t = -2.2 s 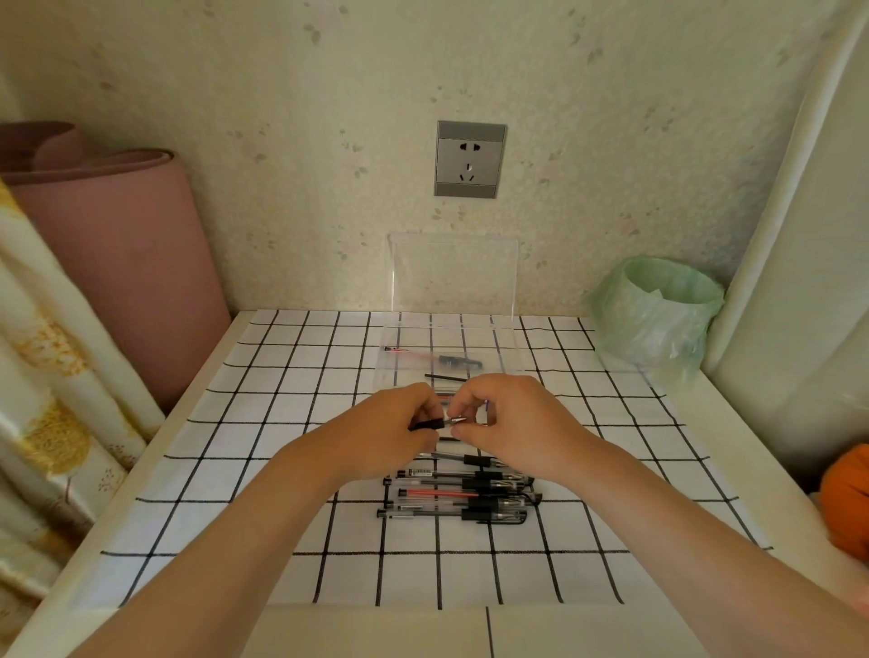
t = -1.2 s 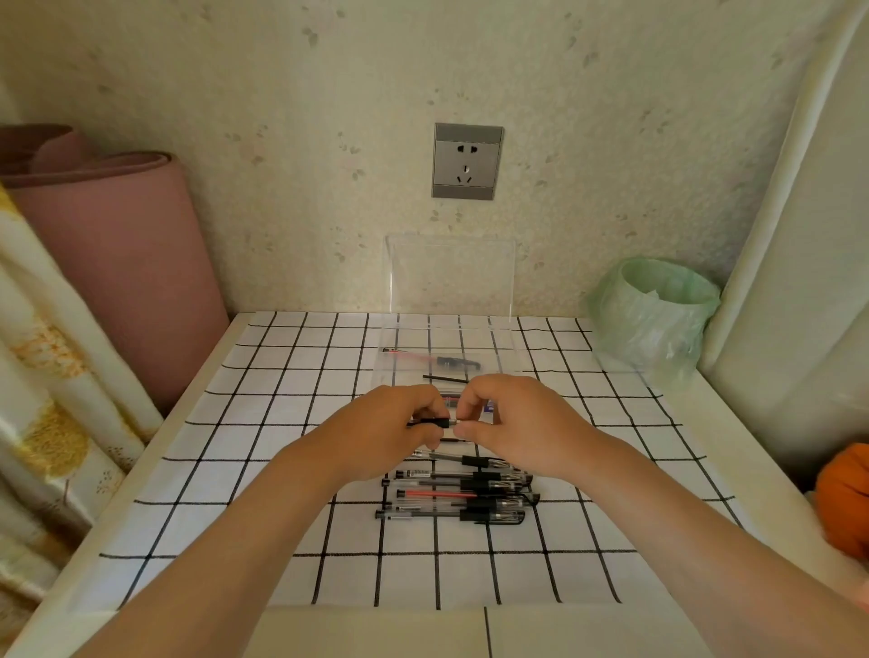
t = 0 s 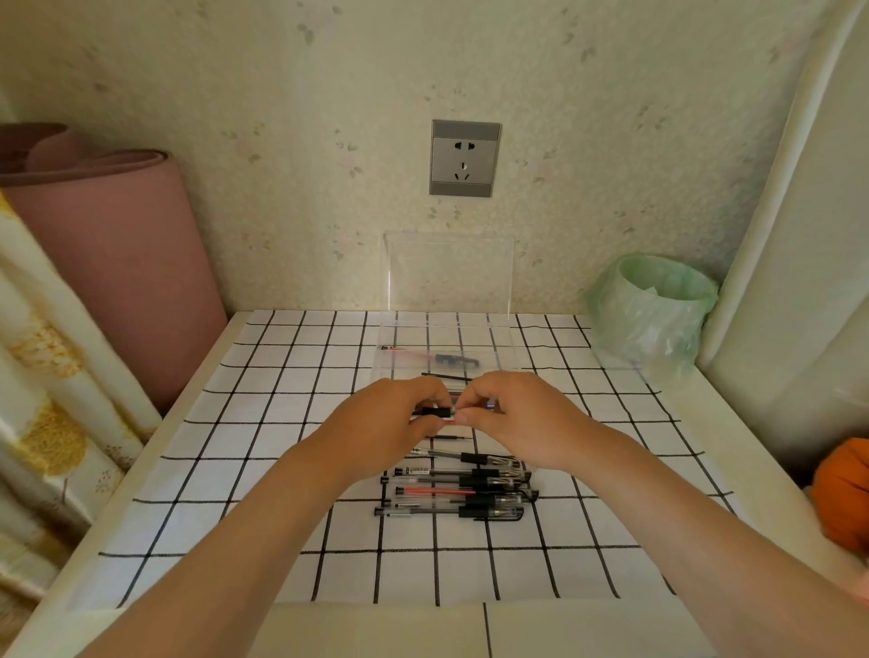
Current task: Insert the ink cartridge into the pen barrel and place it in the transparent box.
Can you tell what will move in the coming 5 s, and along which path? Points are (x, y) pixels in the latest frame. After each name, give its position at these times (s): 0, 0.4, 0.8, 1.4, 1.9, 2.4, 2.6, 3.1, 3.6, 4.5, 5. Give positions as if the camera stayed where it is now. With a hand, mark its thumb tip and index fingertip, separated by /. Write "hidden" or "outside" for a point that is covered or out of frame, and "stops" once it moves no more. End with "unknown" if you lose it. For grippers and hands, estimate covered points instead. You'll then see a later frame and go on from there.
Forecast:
clear gel pen with black grip: (428, 411) (426, 418) (429, 419) (428, 409) (431, 407) (430, 406) (423, 409) (452, 349) (425, 346) stops
clear pen cap with black clip: hidden (525, 447) (504, 425) (482, 402) (473, 403) (469, 406) (456, 414) (491, 357) hidden hidden hidden
clear gel pen with black grip: (458, 457) (458, 457) (458, 457) (458, 457) (458, 457) (458, 457) (458, 457) (458, 457) (458, 457) (458, 457) (450, 426)
clear pen cap with black clip: (505, 463) (505, 463) (505, 463) (505, 463) (505, 463) (505, 463) (505, 463) (505, 463) (505, 463) (505, 463) (495, 427)
left hand: (442, 419)/(452, 406) (436, 415)/(444, 417) (442, 417)/(453, 416) (440, 410)/(451, 407) (444, 409)/(449, 407) (432, 411)/(446, 414) (431, 415)/(447, 403) (387, 373)/(389, 326) (385, 383)/(393, 365) (429, 434)/(447, 424) (421, 417)/(433, 419)
right hand: (455, 408)/(454, 413) (509, 427)/(525, 434) (512, 430)/(505, 430) (477, 398)/(457, 401) (464, 406)/(447, 396) (454, 409)/(446, 411) (448, 411)/(443, 429) (479, 357)/(468, 346) (455, 335)/(448, 339) (487, 444)/(477, 440) (475, 431)/(474, 430)

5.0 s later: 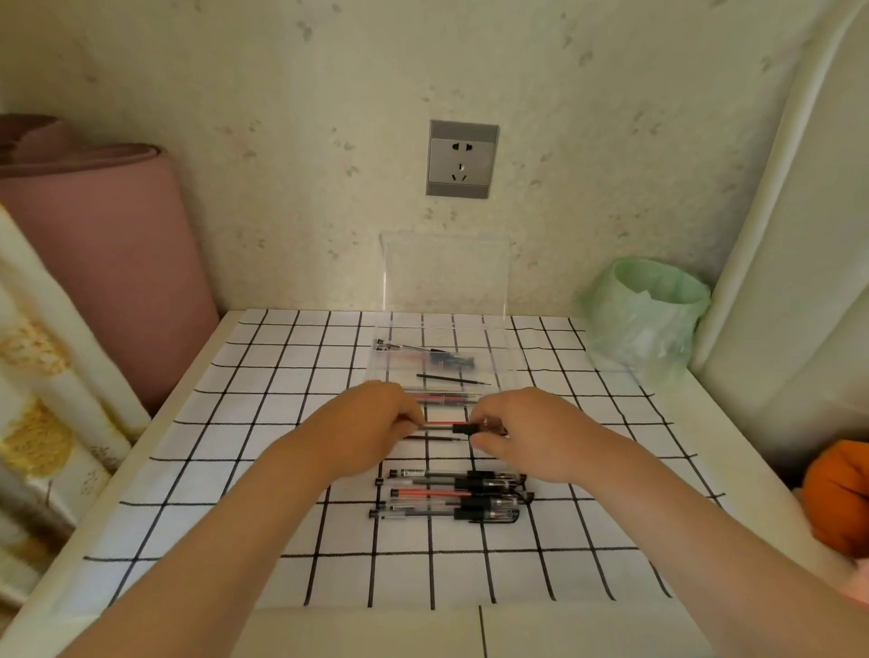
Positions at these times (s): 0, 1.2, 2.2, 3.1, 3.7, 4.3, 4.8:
clear gel pen with black grip: (445, 427) (403, 427) (429, 435) (433, 425) (436, 421) (384, 403) (401, 403)
clear pen cap with black clip: (492, 429) (468, 430) (497, 459) stops
silver pen tip cone: hidden (446, 426) (470, 433) (463, 427) (468, 421) hidden hidden
left hand: (417, 418)/(429, 421) (410, 439)/(414, 429) (440, 451)/(446, 433) (431, 419)/(432, 435) (442, 417)/(443, 415) (395, 408)/(402, 405) (422, 415)/(428, 403)
right hand: (471, 432)/(470, 432) (461, 435)/(458, 428) (464, 425)/(470, 438) (454, 427)/(454, 419) (460, 424)/(464, 415) (478, 410)/(476, 411) (472, 415)/(471, 418)

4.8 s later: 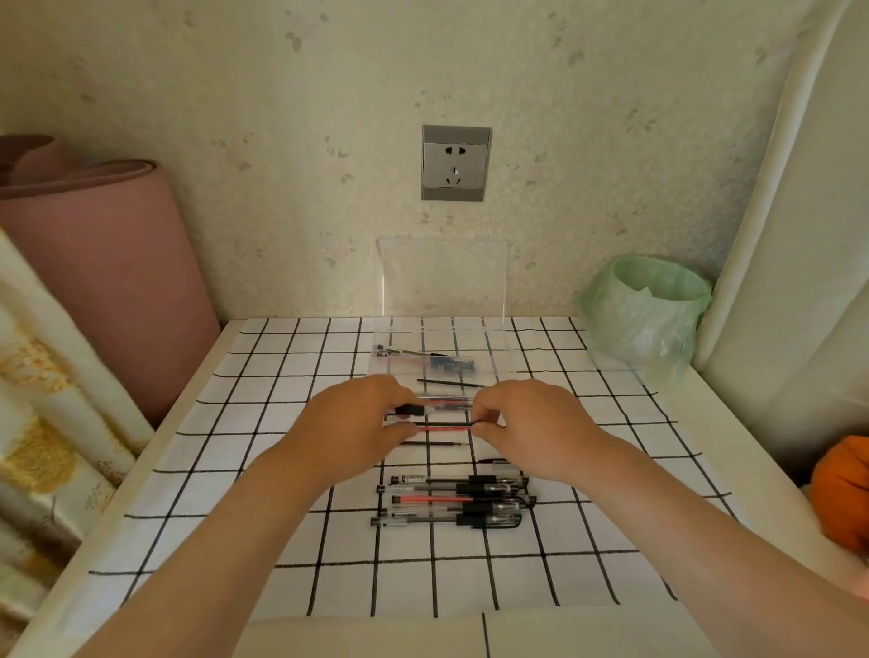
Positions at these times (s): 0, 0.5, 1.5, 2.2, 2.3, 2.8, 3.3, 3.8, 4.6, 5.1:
clear gel pen with black grip: (401, 410) (403, 430) (392, 415) (385, 413) (387, 412) (384, 404) (387, 412) (407, 423) (416, 431) (416, 427)
silver pen tip cone: hidden hidden (493, 440) (493, 440) (493, 440) (493, 440) (493, 440) (491, 441) (488, 442) (459, 426)
thin black ink cartridge: (443, 423) (433, 448) hidden hidden hidden hidden hidden hidden hidden hidden
thin black ink cartridge: (451, 383) (451, 383) (451, 383) (438, 363) (436, 367) (450, 406) (459, 414) (452, 424) hidden hidden
left hand: (421, 421)/(427, 408) (415, 439)/(416, 438) (411, 419)/(406, 417) (399, 415)/(405, 412) (400, 413)/(413, 405) (392, 402)/(410, 413) (400, 412)/(420, 412) (425, 421)/(445, 418) (433, 429)/(450, 426) (433, 427)/(448, 422)
right hand: (472, 420)/(470, 422) (493, 435)/(494, 434) (458, 364)/(457, 371) (453, 366)/(449, 368) (453, 373)/(442, 368) (481, 402)/(467, 403) (484, 406)/(470, 407) (463, 421)/(468, 415) (488, 439)/(482, 436) (457, 427)/(457, 419)

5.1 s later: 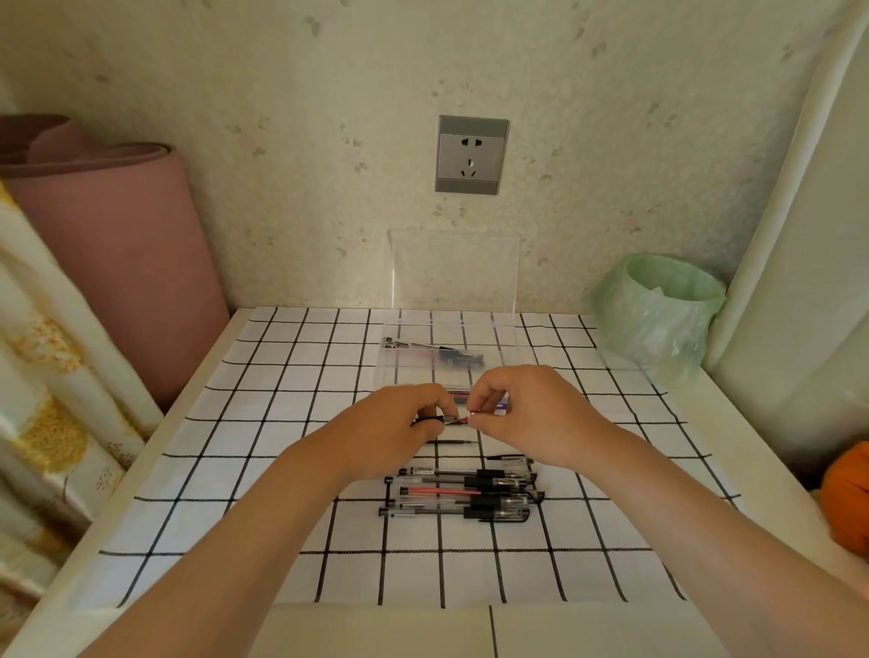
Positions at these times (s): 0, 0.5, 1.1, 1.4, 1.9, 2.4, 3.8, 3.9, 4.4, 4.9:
clear pen cap with black clip: (508, 459) (508, 459) (508, 459) (508, 459) (508, 459) hidden (486, 413) (483, 414) (475, 404) (465, 426)
left hand: (442, 419)/(458, 416) (450, 422)/(457, 415) (450, 418)/(458, 423) (455, 420)/(457, 431) (451, 422)/(454, 431) (451, 418)/(454, 436) (442, 420)/(448, 426) (443, 419)/(449, 426) (447, 410)/(457, 412) (430, 423)/(429, 433)
right hand: (467, 420)/(466, 412) (455, 425)/(457, 418) (449, 423)/(450, 417) (457, 426)/(458, 422) (455, 424)/(458, 425) (461, 427)/(460, 422) (480, 420)/(472, 415) (478, 421)/(469, 417) (461, 410)/(450, 404) (451, 420)/(456, 446)

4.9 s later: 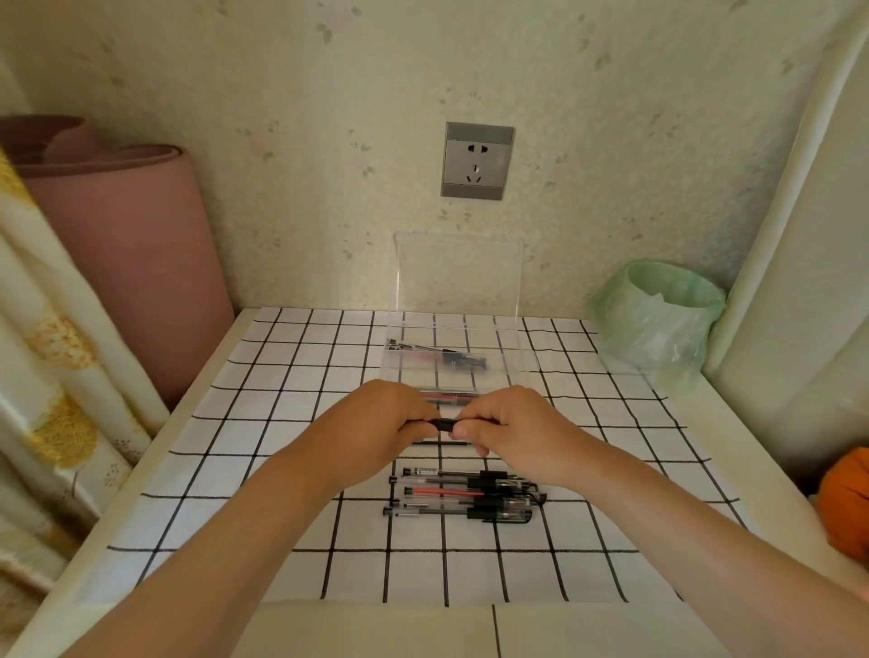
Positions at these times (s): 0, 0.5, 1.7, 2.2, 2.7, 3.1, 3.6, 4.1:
clear gel pen with black grip: (433, 423) (452, 356) (443, 351) stops
clear pen cap with black clip: (468, 427) (492, 364) hidden hidden hidden hidden hidden hidden
clear gel pen with black grip: (462, 483) (462, 483) (462, 483) (462, 483) (460, 471) (443, 426) (429, 401) (415, 407)
clear pen cap with black clip: hidden hidden hidden hidden hidden (486, 429) (497, 424) (508, 418)
left hand: (434, 424)/(433, 434) (384, 388)/(380, 347) (431, 431)/(439, 416) (444, 473)/(451, 448) (445, 470)/(448, 447) (429, 427)/(430, 424) (444, 404)/(447, 399) (412, 401)/(413, 399)
right hand: (455, 421)/(460, 447) (486, 364)/(474, 364) (472, 437)/(462, 435) (468, 488)/(463, 458) (490, 459)/(493, 471) (457, 428)/(451, 430) (449, 408)/(451, 414) (520, 420)/(492, 424)

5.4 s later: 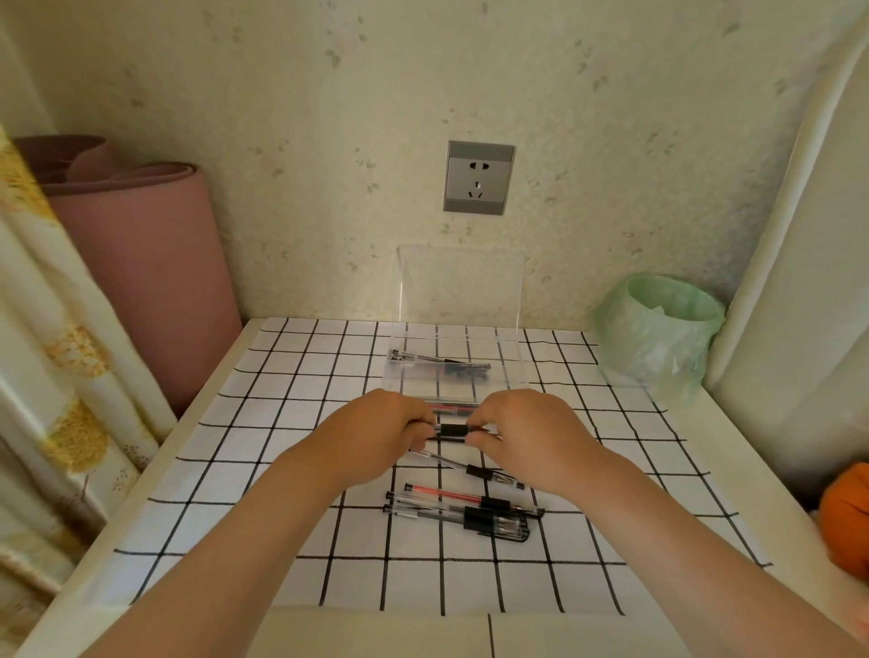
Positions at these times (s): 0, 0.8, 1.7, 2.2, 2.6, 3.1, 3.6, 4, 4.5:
clear gel pen with black grip: (440, 430) (445, 423) (417, 427) (408, 398) (416, 411) (417, 420) (415, 429) (401, 411) (393, 419)
thin black ink cartridge: hidden hidden (459, 428) (449, 423) (450, 420) (444, 438) stops
left hand: (430, 423)/(433, 439) (435, 423)/(440, 425) (432, 436)/(430, 429) (421, 406)/(423, 397) (422, 410)/(428, 401) (420, 421)/(422, 417) (421, 436)/(423, 430) (414, 414)/(410, 405) (402, 419)/(400, 408)
right hand: (464, 428)/(463, 425) (472, 426)/(477, 420) (476, 427)/(476, 427) (491, 420)/(488, 422) (501, 413)/(504, 413) (463, 469)/(456, 469) (475, 452)/(479, 448) (488, 391)/(477, 393) (464, 391)/(460, 401)

